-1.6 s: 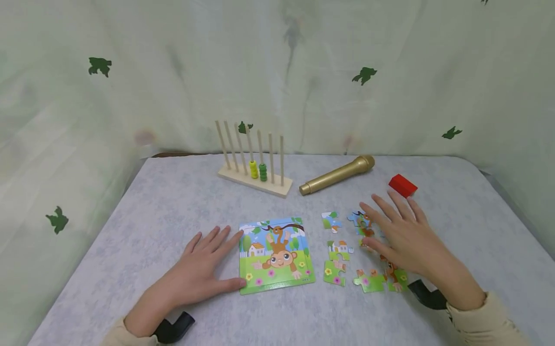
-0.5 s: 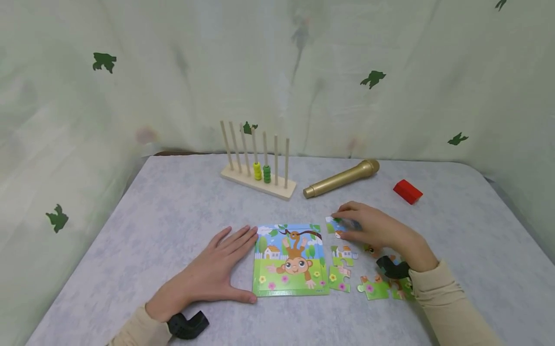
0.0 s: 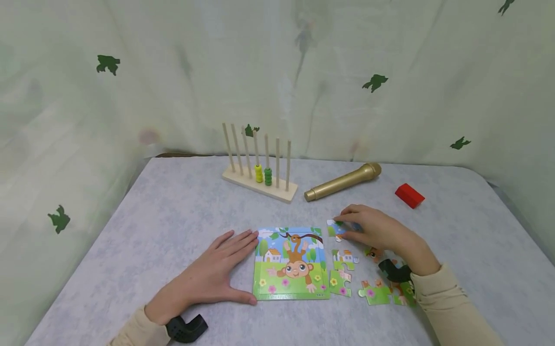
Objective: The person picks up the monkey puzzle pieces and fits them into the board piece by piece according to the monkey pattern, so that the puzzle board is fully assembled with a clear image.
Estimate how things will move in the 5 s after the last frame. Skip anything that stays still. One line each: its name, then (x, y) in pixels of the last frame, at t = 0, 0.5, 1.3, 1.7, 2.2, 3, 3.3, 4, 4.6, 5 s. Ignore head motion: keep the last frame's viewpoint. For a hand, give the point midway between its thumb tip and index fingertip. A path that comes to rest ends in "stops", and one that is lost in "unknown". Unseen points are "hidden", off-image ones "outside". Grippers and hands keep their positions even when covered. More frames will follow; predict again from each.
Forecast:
puzzle piece with cloud and tree: (335, 228) (330, 228) (312, 227) (300, 227) (281, 233) (270, 241) stops
right hand: (330, 230) (325, 230) (308, 231) (296, 231) (276, 237) (265, 247) (265, 246) (269, 237) (293, 233) (316, 226)

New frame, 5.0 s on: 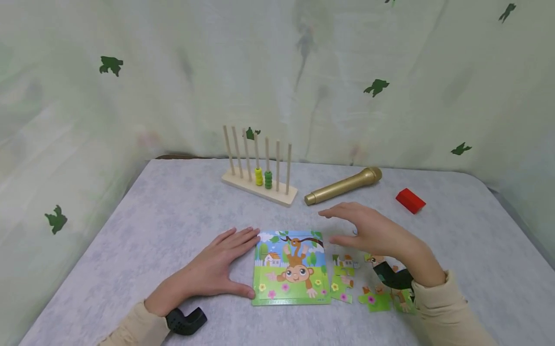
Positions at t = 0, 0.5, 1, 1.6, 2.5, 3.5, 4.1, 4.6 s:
puzzle piece with monkey tail: (368, 233) (368, 233) (368, 233) (368, 233) (367, 230) (356, 221) (346, 219) (338, 221)
right hand: (316, 230) (335, 225) (347, 228) (356, 230) (358, 232) (350, 223) (342, 222) (332, 222)

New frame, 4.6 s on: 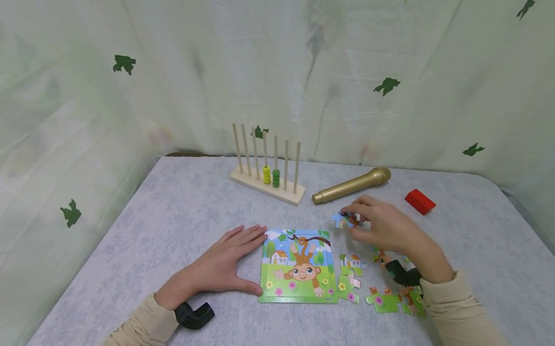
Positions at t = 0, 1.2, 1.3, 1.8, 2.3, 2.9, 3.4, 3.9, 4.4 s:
puzzle piece with monkey tail: (346, 220) (318, 236) (314, 237) (304, 240) (297, 244) stops
right hand: (339, 222) (310, 238) (308, 239) (298, 243) (291, 247) (288, 248) (288, 249) (294, 242) (308, 233)

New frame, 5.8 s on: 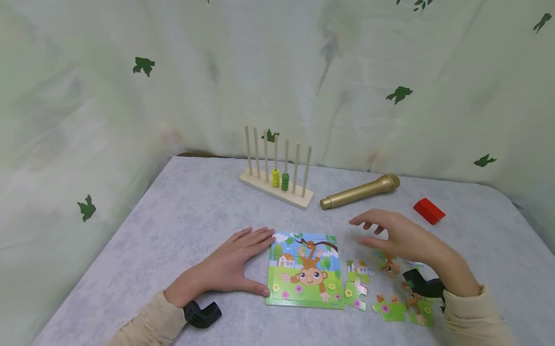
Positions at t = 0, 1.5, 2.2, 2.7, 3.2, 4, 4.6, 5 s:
puzzle piece with branch and sky: (413, 255) (413, 255) (413, 255) (413, 254) (411, 253) (396, 246) (377, 243) (363, 244)
right hand: (348, 234) (385, 249) (400, 255) (400, 256) (399, 252) (385, 246) (367, 244) (354, 243)

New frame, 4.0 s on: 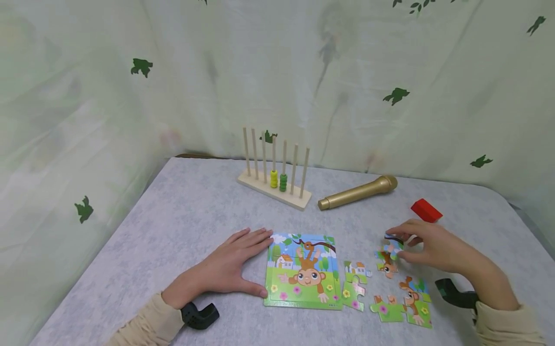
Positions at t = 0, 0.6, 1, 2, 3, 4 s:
puzzle piece with branch and sky: (394, 246) (375, 243) (361, 245) (336, 247) (326, 248) (325, 247)
right hand: (382, 246) (364, 244) (351, 244) (328, 244) (316, 249) (313, 251)

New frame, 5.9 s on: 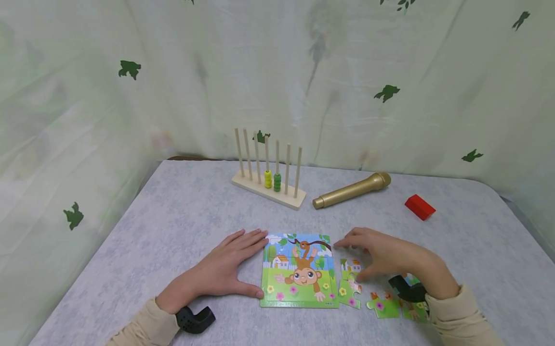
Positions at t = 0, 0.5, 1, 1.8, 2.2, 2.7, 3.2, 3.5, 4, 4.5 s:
puzzle piece with house: (351, 266) (347, 263) (345, 257) (344, 255) (342, 251) (331, 247) (322, 249) (317, 252) (307, 250) (298, 254)
right hand: (335, 264) (336, 262) (337, 259) (336, 257) (333, 253) (323, 250) (315, 252) (311, 253) (301, 254) (291, 258)

